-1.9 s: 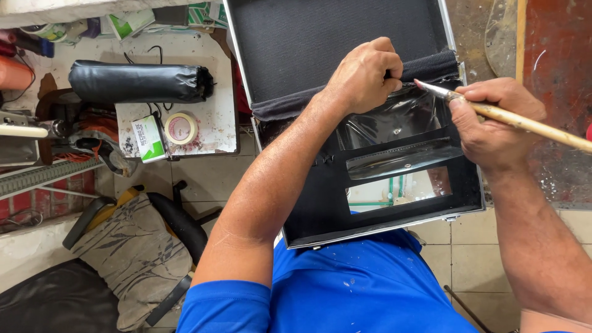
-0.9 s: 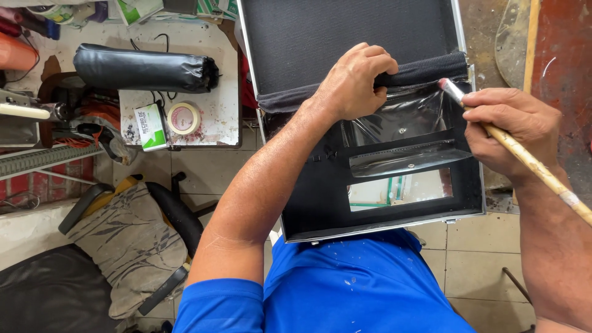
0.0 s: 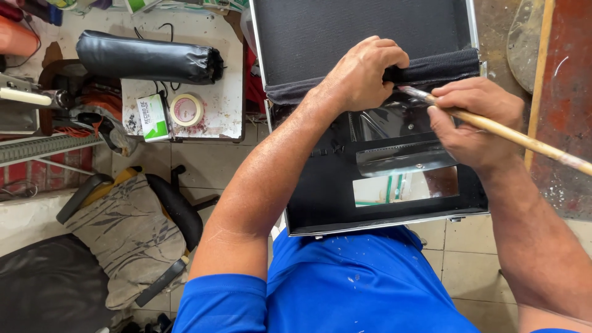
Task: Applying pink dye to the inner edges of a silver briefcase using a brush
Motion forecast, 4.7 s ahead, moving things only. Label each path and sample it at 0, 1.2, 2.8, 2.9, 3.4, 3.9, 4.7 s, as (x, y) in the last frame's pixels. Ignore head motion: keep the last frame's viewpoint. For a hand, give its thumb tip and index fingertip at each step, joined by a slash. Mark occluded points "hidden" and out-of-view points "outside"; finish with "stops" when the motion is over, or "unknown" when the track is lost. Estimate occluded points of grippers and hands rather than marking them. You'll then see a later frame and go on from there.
wooden-handled paintbrush: (504, 132) (545, 141) (492, 153) (492, 154) outside outside outside
left hand: (386, 84)/(400, 72) (371, 84)/(389, 68) (353, 84)/(370, 69) (354, 84)/(370, 69) (353, 84)/(372, 67) (351, 90)/(365, 69) outside
right hand: (429, 102)/(438, 104) (491, 95)/(487, 105) (429, 109)/(428, 116) (429, 108)/(428, 116) unknown

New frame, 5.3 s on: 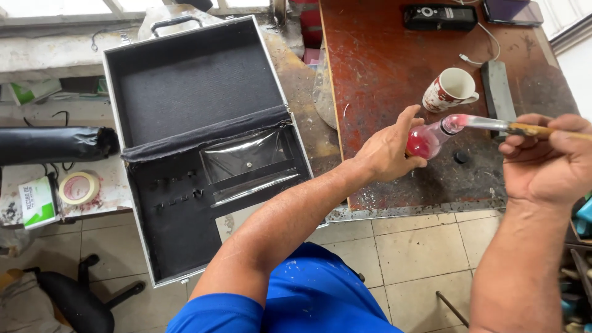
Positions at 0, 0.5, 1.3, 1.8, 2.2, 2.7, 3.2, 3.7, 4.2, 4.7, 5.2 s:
wooden-handled paintbrush: (532, 130) (407, 157) (203, 200) (206, 206) (210, 209) (183, 237) (199, 236) (179, 226) (185, 231) (178, 242) (176, 254)
left hand: (421, 165)/(417, 109) (357, 168)/(353, 154) (175, 153)/(165, 164) (169, 152)/(167, 162) (169, 154)/(166, 160) (144, 157)/(144, 162) (141, 156)/(145, 162) (137, 160)/(147, 157) (135, 161)/(139, 160) stops

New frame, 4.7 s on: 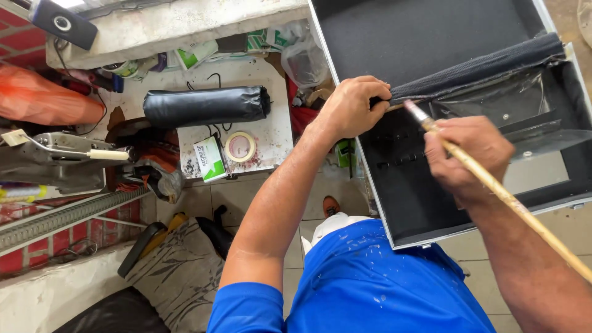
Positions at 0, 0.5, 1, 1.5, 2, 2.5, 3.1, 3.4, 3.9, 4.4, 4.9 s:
wooden-handled paintbrush: (498, 189) (490, 202) (512, 195) (499, 186) (499, 142) (519, 137) (506, 147) (499, 153) (513, 189) (528, 175) (498, 172)
left hand: (385, 101)/(388, 102) (383, 101)/(388, 102) (385, 101)/(387, 105) (350, 122)/(340, 101) (368, 127)/(344, 108) (370, 133)/(343, 101) (382, 107)/(377, 109) (377, 99)/(372, 106) (375, 100)/(370, 108) (372, 101)/(366, 109) (370, 101)/(365, 109)
right hand: (433, 129)/(439, 135) (425, 133)/(430, 139) (449, 130)/(446, 137) (430, 135)/(434, 145) (441, 125)/(450, 128) (452, 125)/(465, 127) (436, 124)/(449, 127) (437, 121)/(453, 127) (449, 123)/(459, 134) (479, 113)/(487, 124) (446, 120)/(452, 132)

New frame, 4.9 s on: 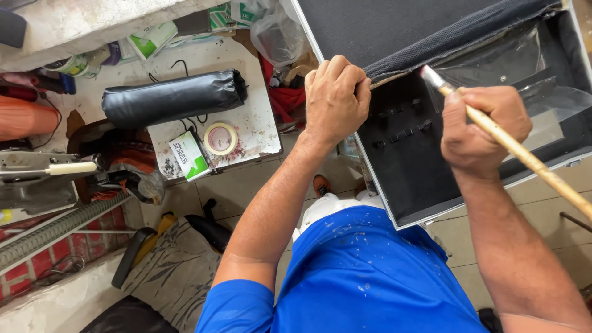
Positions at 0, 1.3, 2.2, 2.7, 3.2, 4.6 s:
wooden-handled paintbrush: (511, 144) outside outside outside (510, 108) (445, 162)
left hand: (363, 79)/(359, 88) (419, 68)/(407, 42) (521, 80)/(531, 46) (395, 107)/(380, 93) (362, 98)/(362, 75) (342, 93)/(347, 72)
right hand: (450, 92)/(457, 105) outside outside unknown

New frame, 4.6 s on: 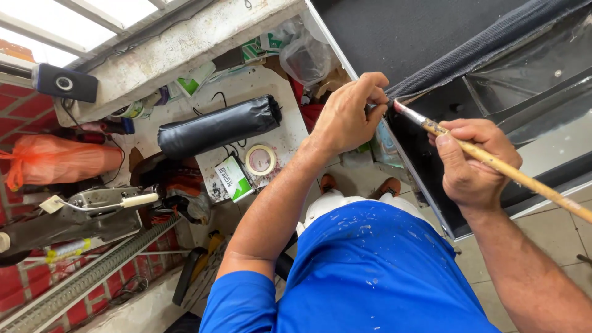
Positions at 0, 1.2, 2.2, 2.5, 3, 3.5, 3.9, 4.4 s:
wooden-handled paintbrush: (500, 166) (525, 173) (475, 195) (474, 208) (480, 177) (480, 171) (480, 171) (484, 177)
left hand: (380, 106)/(384, 87) (373, 103)/(363, 90) (364, 104)/(369, 79) (359, 110)/(368, 75) (376, 107)/(369, 75) (375, 101)/(368, 77) (375, 100)/(363, 81) (373, 101)/(360, 83)
right hand: (442, 131)/(452, 136) (475, 136)/(484, 144) (412, 145)/(416, 155) (410, 149)/(410, 158) (427, 144)/(434, 150) (420, 143)/(424, 147) (418, 140)/(423, 145) (420, 144)/(426, 149)

